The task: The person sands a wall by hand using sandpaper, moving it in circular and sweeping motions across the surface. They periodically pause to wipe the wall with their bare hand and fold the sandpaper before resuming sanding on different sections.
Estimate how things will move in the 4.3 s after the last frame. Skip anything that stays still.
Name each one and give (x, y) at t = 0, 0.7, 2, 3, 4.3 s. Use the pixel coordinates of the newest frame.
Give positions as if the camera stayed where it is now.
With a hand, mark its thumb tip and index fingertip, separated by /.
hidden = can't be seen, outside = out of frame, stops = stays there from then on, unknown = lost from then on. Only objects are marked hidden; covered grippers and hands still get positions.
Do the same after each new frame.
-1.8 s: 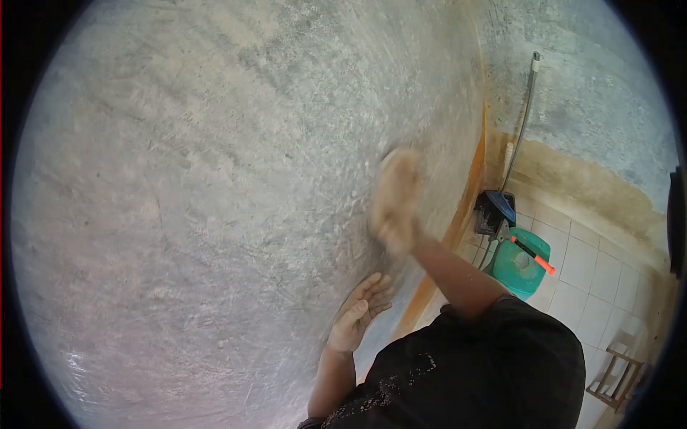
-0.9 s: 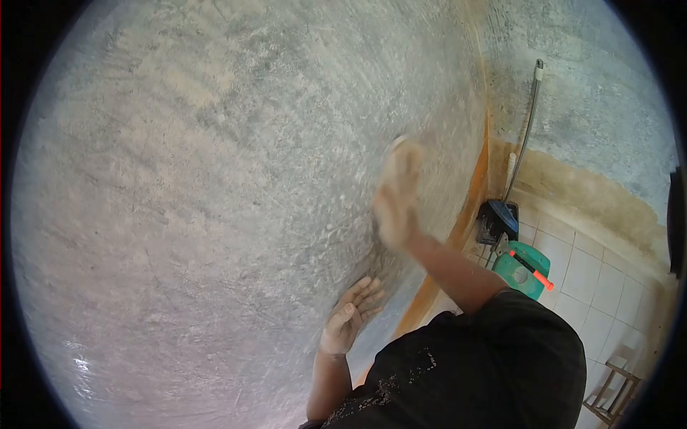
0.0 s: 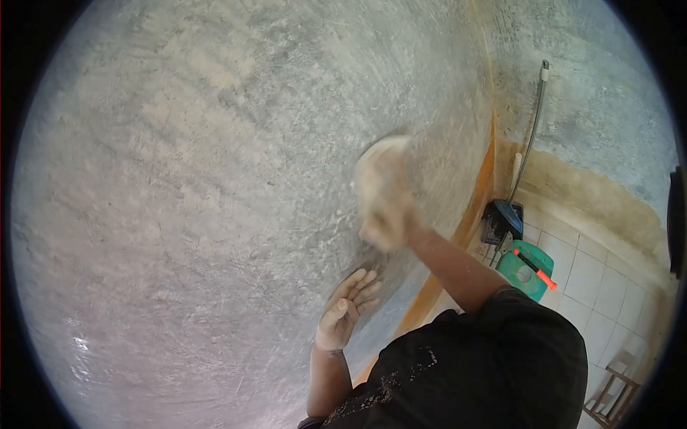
sandpaper sheet: (382, 177) (319, 211) (220, 345) (240, 358) (349, 259)
left hand: (342, 301)/(363, 271) (331, 313)/(355, 280) (257, 409)/(282, 373) outside/(245, 404) (261, 398)/(288, 347)
right hand: (374, 205)/(373, 160) (325, 260)/(312, 196) (228, 370)/(205, 337) (235, 372)/(224, 337) (331, 277)/(344, 245)

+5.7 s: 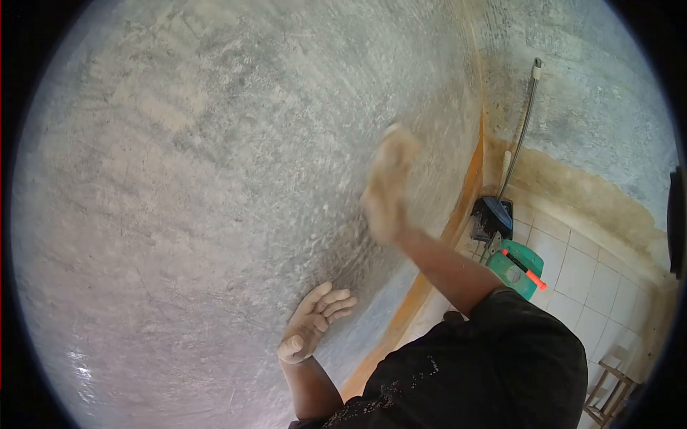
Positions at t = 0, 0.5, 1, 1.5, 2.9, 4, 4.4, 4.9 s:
sandpaper sheet: (391, 163) (356, 217) (376, 201) (205, 338) hidden hidden hidden outside
left hand: (296, 343)/(329, 283) (296, 351)/(325, 291) (259, 395)/(273, 337) outside/(205, 399) outside outside stops
right hand: (359, 207)/(368, 167) (352, 241)/(360, 192) (323, 272)/(333, 211) (224, 379)/(193, 338) (133, 426)/(105, 415) outside outside outside

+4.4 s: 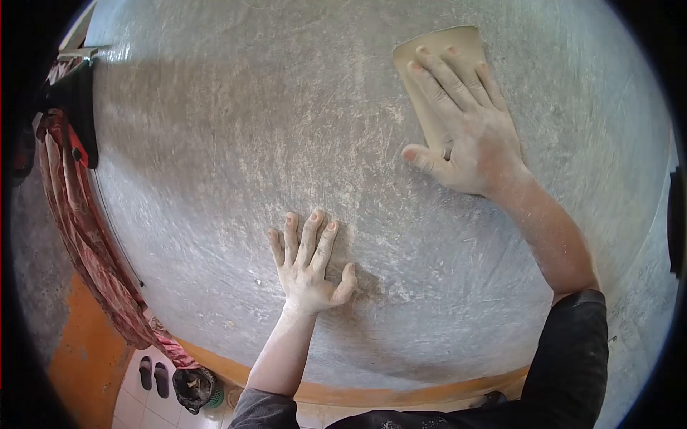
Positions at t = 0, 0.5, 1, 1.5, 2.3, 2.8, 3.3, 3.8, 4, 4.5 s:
sandpaper sheet: (445, 86) (397, 185) (396, 203) (486, 80) (495, 64) (403, 165) (421, 128) (560, 120) (500, 206) (456, 324)
left hand: (344, 263)/(331, 218) (338, 260)/(311, 216) (335, 260)/(304, 217) (330, 261)/(302, 219) (328, 264)/(304, 222) (325, 267)/(302, 224) (326, 263)/(308, 218) (330, 266)/(307, 218) (353, 278)/(327, 230) (416, 341)/(406, 298)
right hand: (404, 172)/(399, 86) (393, 241)/(366, 179) (401, 235)/(372, 181) (441, 140)/(443, 77) (435, 145)/(429, 84) (403, 205)/(382, 149) (418, 181)/(407, 118) (503, 150)/(532, 103) (476, 239)/(494, 191) (467, 343)/(458, 317)

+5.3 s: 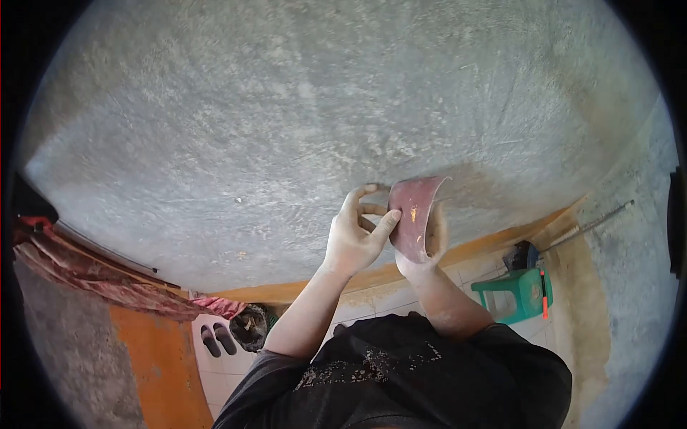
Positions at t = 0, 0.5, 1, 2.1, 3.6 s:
sandpaper sheet: (415, 217) (363, 174) (417, 163) (265, 200) (271, 192)
left hand: (397, 216)/(377, 191) (316, 230)/(320, 204) (278, 231)/(285, 214) (232, 233)/(244, 231) (237, 228)/(260, 226)
right hand: (435, 208)/(411, 189) (359, 177)/(396, 148) (381, 149)/(439, 131) (246, 209)/(262, 169) (246, 208)/(273, 168)

